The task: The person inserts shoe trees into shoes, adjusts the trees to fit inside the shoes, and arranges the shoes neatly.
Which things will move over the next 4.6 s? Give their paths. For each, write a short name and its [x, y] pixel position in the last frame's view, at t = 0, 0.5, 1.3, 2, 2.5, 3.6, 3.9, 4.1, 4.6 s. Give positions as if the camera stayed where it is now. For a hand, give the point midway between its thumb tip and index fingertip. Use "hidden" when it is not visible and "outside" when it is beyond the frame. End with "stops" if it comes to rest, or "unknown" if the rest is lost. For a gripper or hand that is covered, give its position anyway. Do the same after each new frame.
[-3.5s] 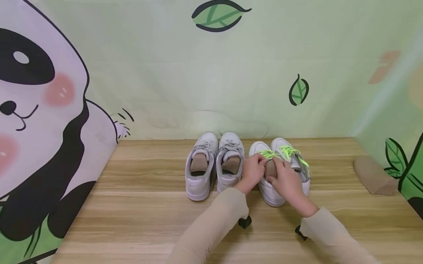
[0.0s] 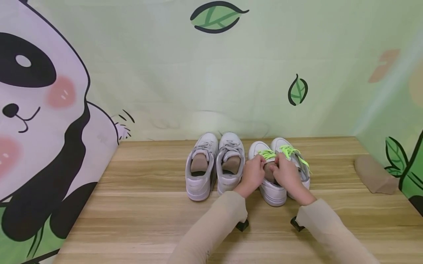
left hand: [258, 160] [257, 159] [260, 161] [265, 162] stops
right hand: [266, 162] [267, 156] [274, 159] [272, 161] [272, 161] [273, 168] stops

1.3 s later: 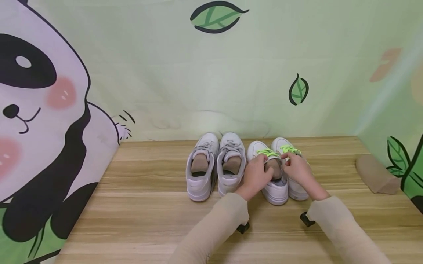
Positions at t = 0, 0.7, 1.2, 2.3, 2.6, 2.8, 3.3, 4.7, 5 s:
right hand: [275, 159] [273, 161] [273, 161] [274, 168] stops

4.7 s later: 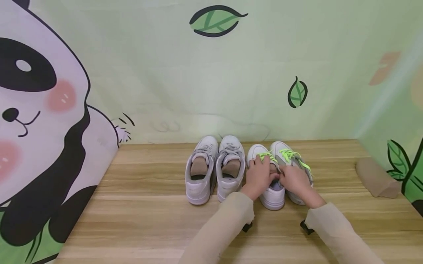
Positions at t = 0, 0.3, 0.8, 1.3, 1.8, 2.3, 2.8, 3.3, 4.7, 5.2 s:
left hand: [266, 164] [265, 161] [266, 161] [266, 162] [267, 160] [272, 159] [275, 159] stops
right hand: [274, 173] [273, 172] [274, 168] [278, 167] [286, 162] [302, 158] [322, 156] [338, 159] [366, 174] [366, 175]

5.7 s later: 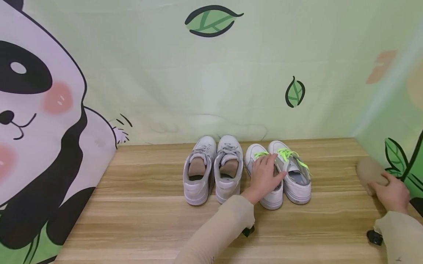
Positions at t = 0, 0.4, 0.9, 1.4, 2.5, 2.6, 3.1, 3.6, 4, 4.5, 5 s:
brown foam shoe tree: [372, 175] [369, 173] [364, 170] [360, 167] [350, 164] [349, 165] [348, 165] stops
white sneaker with neon green laces: [291, 171] [291, 171] [291, 171] [291, 171] [291, 171] [291, 171] [292, 171] [293, 174] [294, 175] [298, 180] [299, 180]
left hand: [273, 160] [274, 160] [278, 159] [282, 159] [286, 165] [286, 165] [287, 167] [291, 170] [293, 172] [297, 177] [295, 179]
right hand: [362, 172] [359, 172] [354, 168] [351, 163] [342, 164] [342, 164] [341, 165] stops

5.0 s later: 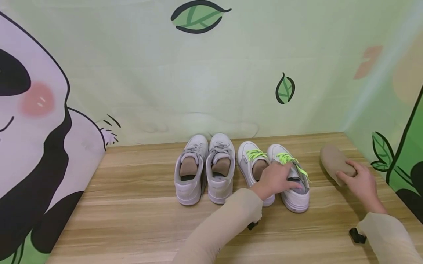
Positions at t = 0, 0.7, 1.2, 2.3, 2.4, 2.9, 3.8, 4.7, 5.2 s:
brown foam shoe tree: [336, 164] [337, 165] [338, 165] [338, 165] [338, 166] [336, 167] [332, 166] [327, 167] [325, 168]
left hand: [287, 176] [288, 171] [282, 169] [282, 167] [282, 167] [282, 167] [283, 167] [284, 163] [284, 161]

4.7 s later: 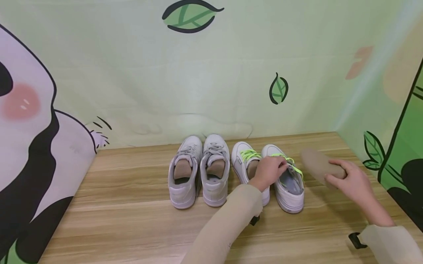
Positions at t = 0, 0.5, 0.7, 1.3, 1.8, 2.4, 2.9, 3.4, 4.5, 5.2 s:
brown foam shoe tree: [321, 166] [319, 168] [318, 170] [312, 183] [304, 185] [305, 183] [307, 182] [309, 182] [302, 185] [297, 183]
right hand: [317, 164] [317, 166] [317, 168] [310, 179] [301, 179] [302, 179] [303, 178] [306, 178] [300, 180] [293, 179]

